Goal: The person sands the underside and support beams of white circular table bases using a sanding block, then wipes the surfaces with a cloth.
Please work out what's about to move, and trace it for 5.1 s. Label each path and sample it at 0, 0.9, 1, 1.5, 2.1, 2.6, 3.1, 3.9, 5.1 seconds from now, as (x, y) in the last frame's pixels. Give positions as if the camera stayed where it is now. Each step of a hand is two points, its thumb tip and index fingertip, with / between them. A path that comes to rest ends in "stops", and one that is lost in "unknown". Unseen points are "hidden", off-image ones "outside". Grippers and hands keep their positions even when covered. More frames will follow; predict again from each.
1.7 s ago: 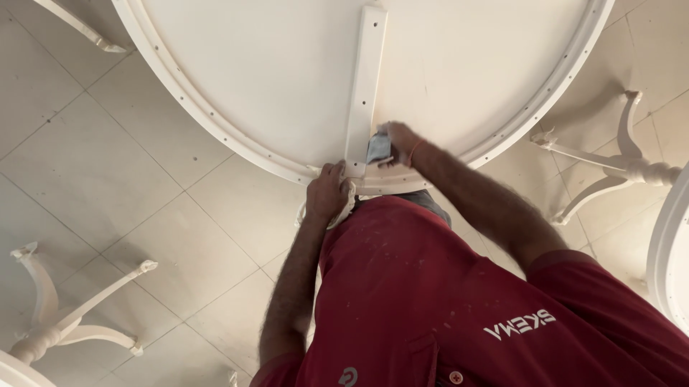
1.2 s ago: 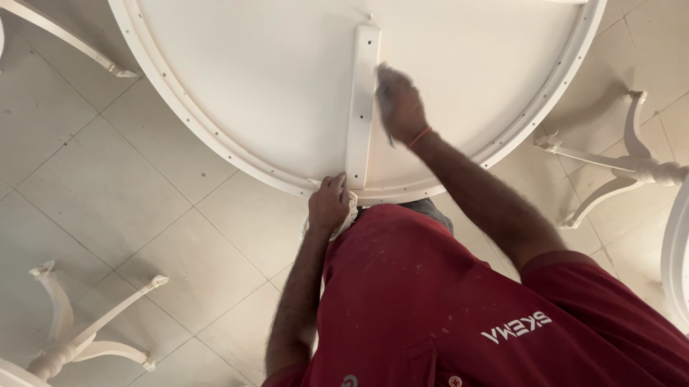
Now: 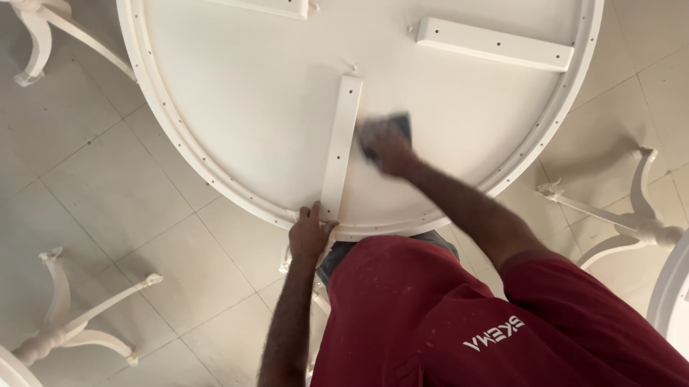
dark gray sanding block: (388, 133) (366, 199) (368, 203) (366, 203) (378, 208) (363, 237) (385, 233) (346, 234) (444, 204)
white cloth: (289, 258) (312, 268) (316, 270) (307, 272) (324, 278) (327, 283) (343, 285) (385, 289) (356, 276)
left hand: (337, 224)/(317, 204) (334, 223)/(313, 206) (333, 224)/(314, 207) (330, 229)/(317, 208) (345, 248)/(340, 234) (336, 266)/(324, 256) (342, 273)/(332, 263) (377, 278)/(365, 272) (372, 250)/(349, 236)
right hand: (370, 159)/(360, 135) (369, 228)/(343, 223) (370, 231)/(342, 227) (368, 234)/(342, 229) (378, 233)/(352, 229) (359, 256)/(339, 250) (381, 252)/(360, 247) (342, 241)/(328, 231) (451, 228)/(427, 229)

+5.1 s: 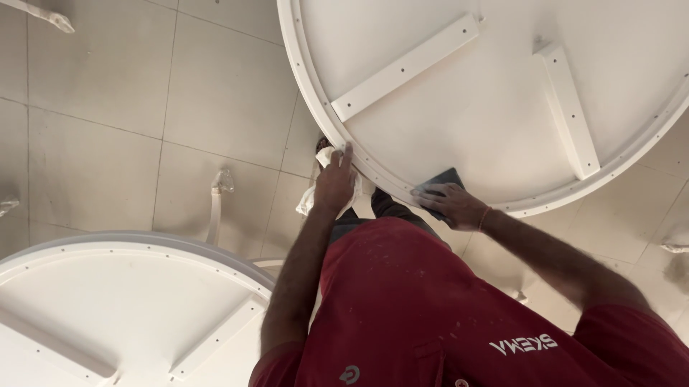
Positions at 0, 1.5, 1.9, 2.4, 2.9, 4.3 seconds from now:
dark gray sanding block: (441, 189) (406, 182) (334, 129) (306, 39) (423, 192) (584, 214)
white cloth: (321, 183) (332, 262) (307, 255) (260, 219) (309, 177) (408, 226)
left hand: (354, 174)/(348, 145) (326, 250)/(311, 241) (299, 245)/(287, 238) (255, 210)/(244, 202) (334, 170)/(333, 140) (434, 210)/(416, 189)
right hand: (427, 213)/(410, 198) (392, 206)/(373, 190) (315, 148)/(301, 120) (285, 56)/(274, 15) (405, 209)/(396, 187) (561, 199)/(586, 184)

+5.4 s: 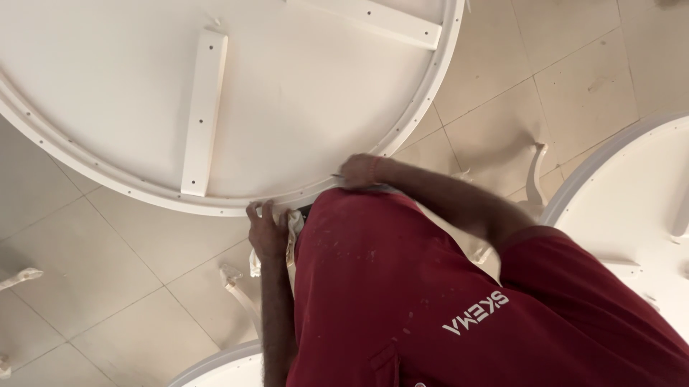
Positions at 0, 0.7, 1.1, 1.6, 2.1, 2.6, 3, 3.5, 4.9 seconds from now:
dark gray sanding block: (361, 184) (368, 146) (298, 197) (386, 89) (342, 137) (288, 163) (320, 151) (267, 164) (275, 168)
white cloth: (284, 234) (269, 235) (282, 246) (347, 230) (343, 245) (276, 236) (252, 214) (254, 209) (223, 213)
left hand: (287, 212)/(272, 203) (268, 214)/(251, 208) (275, 233)/(256, 234) (333, 219)/(317, 221) (324, 242)/(312, 247) (253, 230)/(242, 232) (227, 202)/(214, 204) (228, 199)/(195, 212) (233, 214)/(209, 203)
right hand: (339, 180)/(349, 182) (366, 155)/(364, 151) (281, 198)/(284, 197) (386, 95)/(376, 95) (365, 150)/(343, 164) (312, 184)/(289, 192) (330, 187)/(310, 179) (285, 192)/(267, 193) (284, 199)/(256, 196)

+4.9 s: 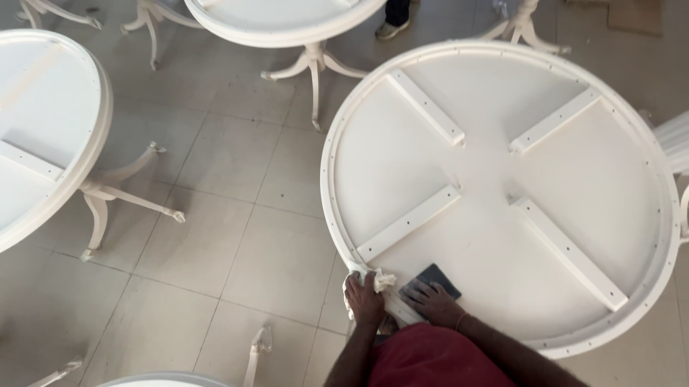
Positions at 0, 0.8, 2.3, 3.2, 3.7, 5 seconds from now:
dark gray sanding block: (431, 288) (434, 288) (415, 271) (416, 274) (423, 281) (421, 281)
right hand: (415, 315)/(401, 294) (422, 316)/(403, 296) (413, 295)/(390, 283) (410, 296)/(388, 283) (410, 312)/(394, 289) (410, 307)/(392, 289)

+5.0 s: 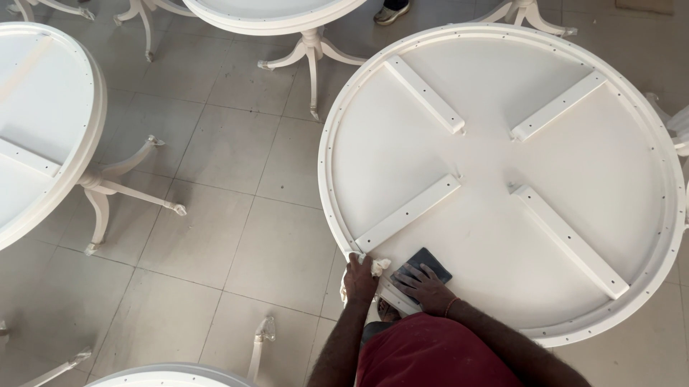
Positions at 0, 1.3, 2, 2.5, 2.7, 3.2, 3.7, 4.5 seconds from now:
dark gray sanding block: (421, 273) (415, 267) (408, 258) (441, 279) (474, 293) (448, 283) (458, 285) (494, 298)
white cloth: (369, 269) (367, 271) (351, 314) (349, 315) (348, 315) (352, 320) (359, 323) (375, 341)
left hand: (377, 272)/(370, 260) (375, 275)/(371, 259) (377, 301)/(373, 262) (379, 300)/(371, 261) (379, 302)/(370, 260) (378, 300)/(370, 261) (382, 299)/(373, 261) (401, 315)/(386, 276)
right hand: (411, 299)/(392, 281) (412, 291)/(389, 275) (397, 285)/(381, 264) (436, 313)/(413, 295) (465, 328)/(443, 310) (451, 316)/(428, 302) (455, 317)/(435, 305) (487, 331)/(469, 316)

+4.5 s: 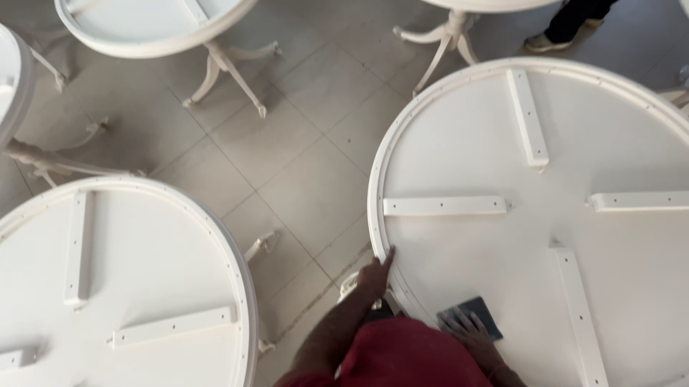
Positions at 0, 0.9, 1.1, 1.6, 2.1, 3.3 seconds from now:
dark gray sanding block: (470, 322) (471, 324) (468, 316) (528, 305) (499, 271) (495, 247)
white cloth: (350, 287) (331, 258) (351, 288) (360, 289) stops
left hand: (384, 284)/(392, 246) (354, 253)/(367, 233) (378, 293)/(402, 270) (384, 293)/(406, 271) (386, 296)/(405, 274) (379, 288)/(395, 258)
right hand: (446, 344)/(439, 322) (442, 346)/(438, 323) (435, 340)/(433, 313) (497, 303)/(504, 278) (480, 273)/(485, 258) (479, 241)/(485, 230)

